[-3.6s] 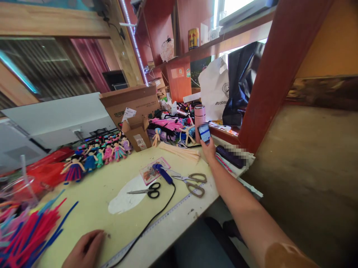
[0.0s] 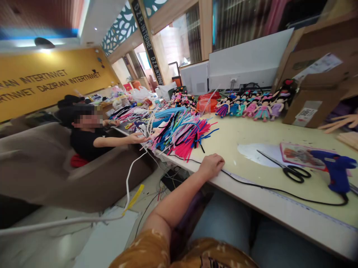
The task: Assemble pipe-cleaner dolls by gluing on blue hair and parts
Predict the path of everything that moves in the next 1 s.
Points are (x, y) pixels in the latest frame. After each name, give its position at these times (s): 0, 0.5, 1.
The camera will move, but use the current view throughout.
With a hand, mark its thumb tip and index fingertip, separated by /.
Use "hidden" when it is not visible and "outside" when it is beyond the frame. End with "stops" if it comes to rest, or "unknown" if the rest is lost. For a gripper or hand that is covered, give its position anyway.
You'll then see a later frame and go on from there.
left hand: (224, 163)/(225, 164) (218, 167)/(219, 169) (218, 167)/(219, 168)

